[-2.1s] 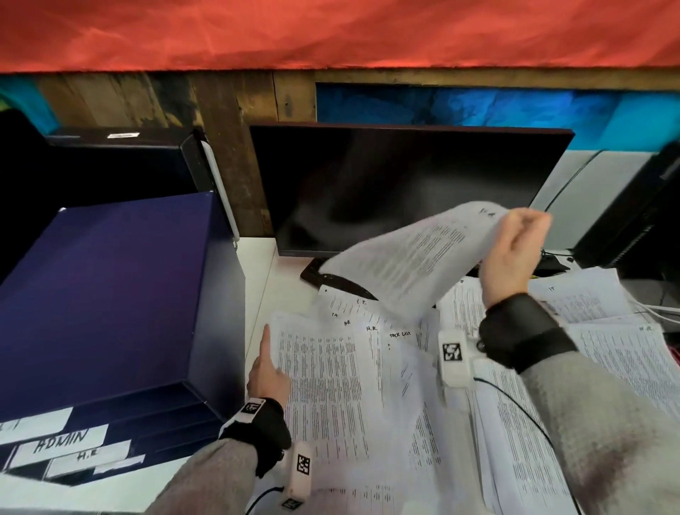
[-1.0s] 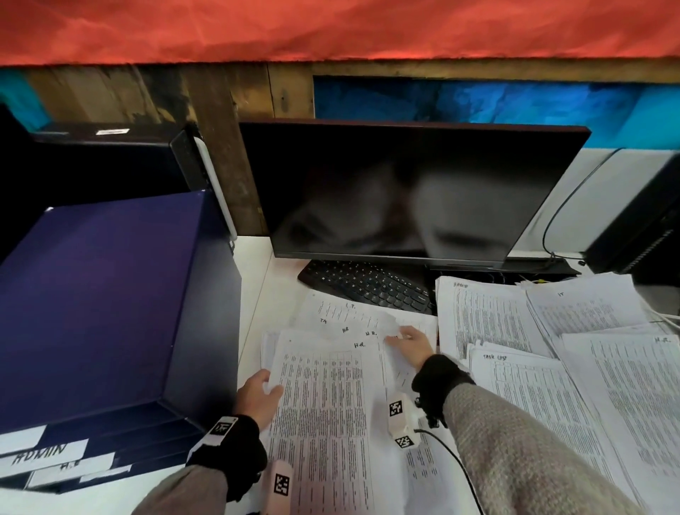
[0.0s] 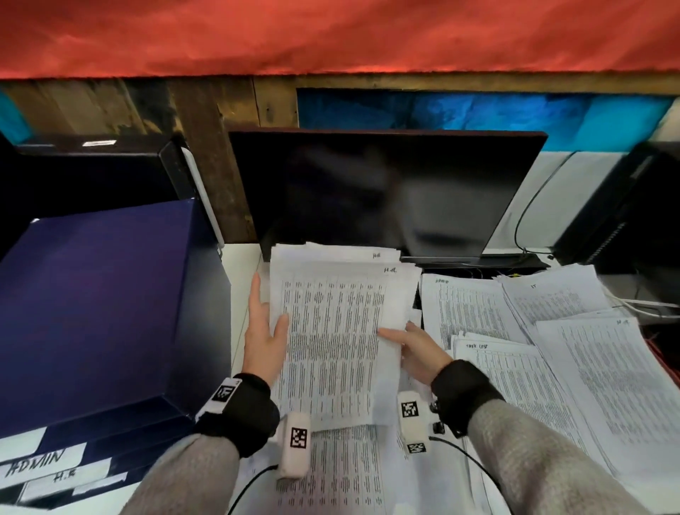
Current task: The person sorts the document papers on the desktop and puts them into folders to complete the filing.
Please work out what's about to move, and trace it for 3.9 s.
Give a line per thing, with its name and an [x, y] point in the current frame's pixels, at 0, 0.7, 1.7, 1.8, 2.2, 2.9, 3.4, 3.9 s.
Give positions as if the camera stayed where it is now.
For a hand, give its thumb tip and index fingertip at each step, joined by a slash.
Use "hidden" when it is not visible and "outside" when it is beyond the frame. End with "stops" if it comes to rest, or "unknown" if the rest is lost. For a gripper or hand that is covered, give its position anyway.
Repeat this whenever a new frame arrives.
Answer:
printed sheets marked H.R.: [335, 342] [329, 316] [446, 348] [497, 365] [603, 394] stops
printed sheets marked ADMIN: [338, 467] [338, 467] [338, 467] [338, 467] [338, 467] [338, 467] [350, 420] [370, 433]
left hand: [286, 316]/[264, 275] [294, 320]/[273, 297] [322, 382]/[312, 361] [321, 384]/[313, 361] [323, 386]/[312, 366] [318, 388]/[265, 378] [312, 388]/[296, 373] [271, 383]/[238, 366]
right hand: [378, 331]/[376, 317] [375, 311]/[386, 293] [506, 356]/[495, 342] [564, 365]/[557, 358] outside [419, 382]/[408, 380] [392, 391]/[395, 387] [416, 396]/[408, 395]

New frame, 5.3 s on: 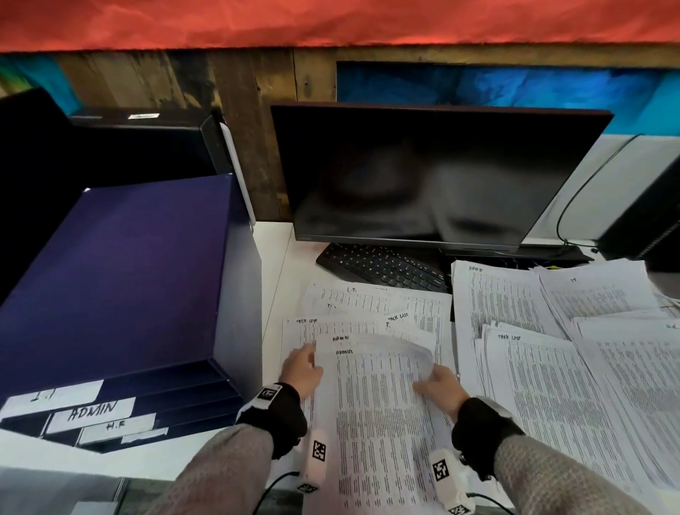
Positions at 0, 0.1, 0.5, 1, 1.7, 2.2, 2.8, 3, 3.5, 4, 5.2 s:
printed sheets marked ADMIN: [377, 423] [382, 424] [381, 427] [398, 432] [402, 428] [400, 430] [400, 429] [401, 430] [393, 422] [377, 306] [408, 305]
left hand: [317, 368]/[321, 352] [307, 363]/[294, 341] [302, 347]/[300, 333] [344, 359]/[341, 350] [351, 366]/[340, 317] [353, 365]/[358, 360] [362, 354]/[359, 354] [363, 378]/[380, 361] [320, 341]/[321, 337] [330, 294]/[323, 281] [366, 308]/[359, 291]
right hand: [415, 387]/[410, 378] [418, 391]/[412, 378] [419, 390]/[413, 383] [435, 394]/[428, 387] [434, 393]/[430, 387] [431, 392]/[425, 384] [427, 392]/[425, 390] [427, 392]/[425, 392] [429, 384]/[421, 372] [419, 309]/[417, 291] [505, 343]/[491, 328]

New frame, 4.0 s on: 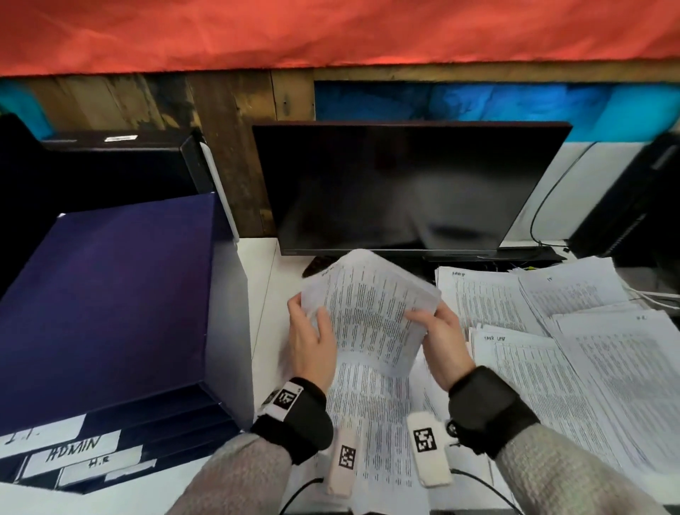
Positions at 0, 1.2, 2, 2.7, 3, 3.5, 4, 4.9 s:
printed sheets marked ADMIN: [367, 316] [399, 313] [491, 325] [482, 307] stops
printed sheets marked TASK LIST: [367, 419] [367, 419] [367, 419] [367, 419] [368, 405] [375, 425] [375, 428] [392, 439]
paper stack marked TASK LIST: [537, 393] [546, 403] [572, 419] [540, 406] stops
left hand: [320, 307]/[312, 295] [356, 319]/[348, 302] [452, 334]/[441, 322] [328, 363]/[310, 352] [325, 362]/[316, 355] [318, 389]/[321, 390] [315, 378]/[321, 367] [343, 368]/[344, 375]
right hand: [408, 317]/[405, 299] [491, 344]/[478, 331] [554, 362]/[551, 354] [429, 382]/[423, 381] [395, 391]/[403, 381] [402, 386]/[421, 377] [416, 383]/[414, 378] [416, 392]/[419, 395]

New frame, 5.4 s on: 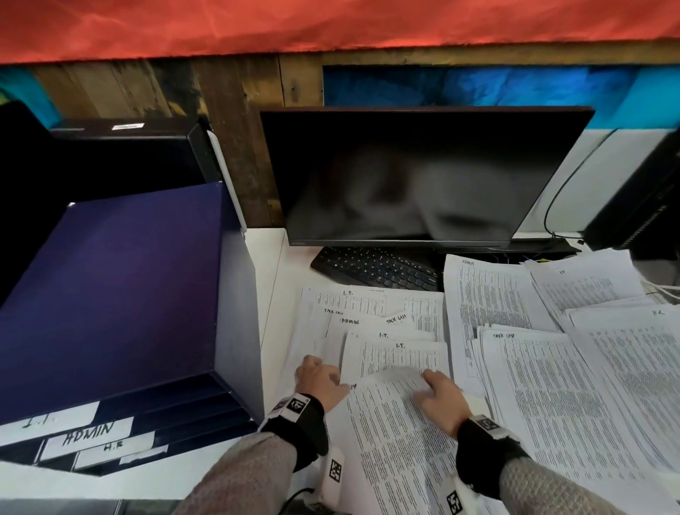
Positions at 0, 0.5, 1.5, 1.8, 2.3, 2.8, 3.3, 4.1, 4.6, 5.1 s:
printed sheets marked TASK LIST: [398, 441] [394, 431] [395, 427] [398, 423] [395, 423] [396, 432] [412, 409] [393, 427] [408, 402] [385, 405]
left hand: [346, 385]/[341, 385] [340, 372]/[337, 365] [328, 362]/[329, 362] [323, 358]/[329, 365] [334, 335]/[339, 362] [301, 280]/[317, 246] [335, 345]/[355, 326] [297, 331]/[303, 325] [291, 298]/[293, 278] [334, 359]/[342, 355]
right hand: [417, 391]/[416, 392] [421, 377]/[429, 363] [424, 375]/[422, 369] [427, 372]/[423, 368] [426, 372]/[420, 366] [428, 376]/[422, 370] [437, 344]/[430, 346] [440, 387]/[435, 366] [458, 368]/[464, 365] [435, 380]/[443, 362]

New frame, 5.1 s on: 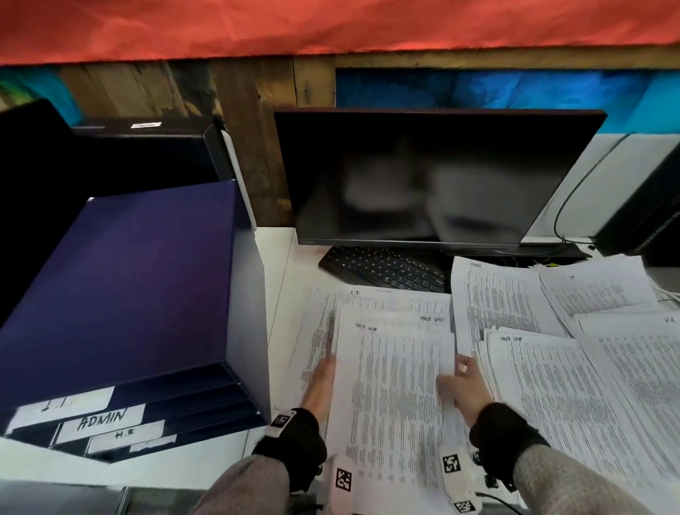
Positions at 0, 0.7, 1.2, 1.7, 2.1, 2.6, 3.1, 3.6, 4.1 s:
printed sheets marked TASK LIST: [391, 401] [407, 310] [401, 288] [542, 381] [584, 407] [565, 391] stops
printed sheets marked I.T.: [397, 343] [397, 343] [397, 343] [397, 343] [397, 343] [396, 410] [380, 417] [378, 411] [383, 399]
left hand: [340, 356]/[348, 353] [348, 318]/[346, 304] [343, 315]/[339, 298] [362, 356]/[351, 345] [363, 377]/[341, 357] [353, 370]/[350, 355] [329, 376]/[333, 353] [328, 373]/[329, 352] [346, 349]/[332, 339]
right hand: [441, 381]/[449, 363] [424, 325]/[431, 301] [431, 343]/[444, 327] [601, 415]/[597, 417] [521, 398]/[517, 384] [450, 395]/[451, 380] [412, 373]/[413, 343] [414, 358]/[412, 335] [416, 385]/[425, 356]

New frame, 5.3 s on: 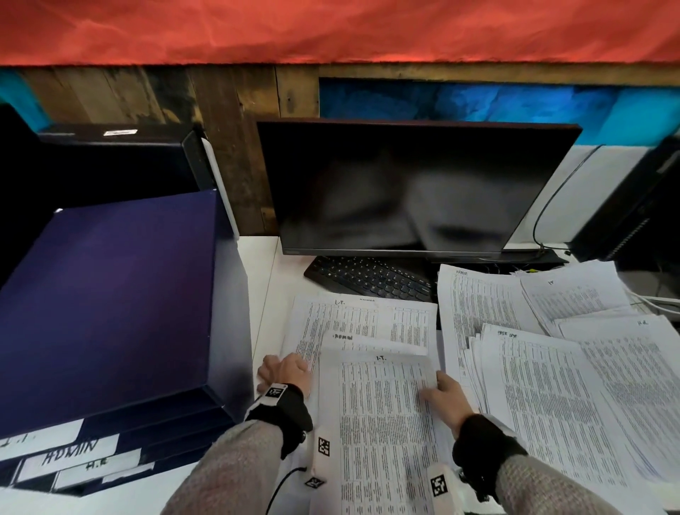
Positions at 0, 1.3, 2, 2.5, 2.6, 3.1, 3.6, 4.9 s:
printed sheets marked I.T.: [382, 427] [375, 432] [381, 414] [380, 427] [383, 425] [391, 432] [399, 428] [398, 421]
single printed sheet marked I.T.: hidden [328, 329] [328, 329] [315, 333] [317, 325] [332, 293] [295, 270] [383, 344]
left hand: [302, 369]/[310, 369] [271, 316]/[284, 298] [316, 366]/[322, 372] [291, 364]/[287, 360] [286, 352]/[287, 354] [254, 302]/[262, 289] [256, 315]/[256, 298] [336, 382]/[353, 366]
right hand: [423, 393]/[419, 386] [424, 400]/[427, 394] [423, 377]/[420, 376] [420, 388]/[416, 383] [420, 394]/[420, 386] [435, 394]/[436, 366] [449, 397]/[451, 391] [438, 394]/[437, 394]

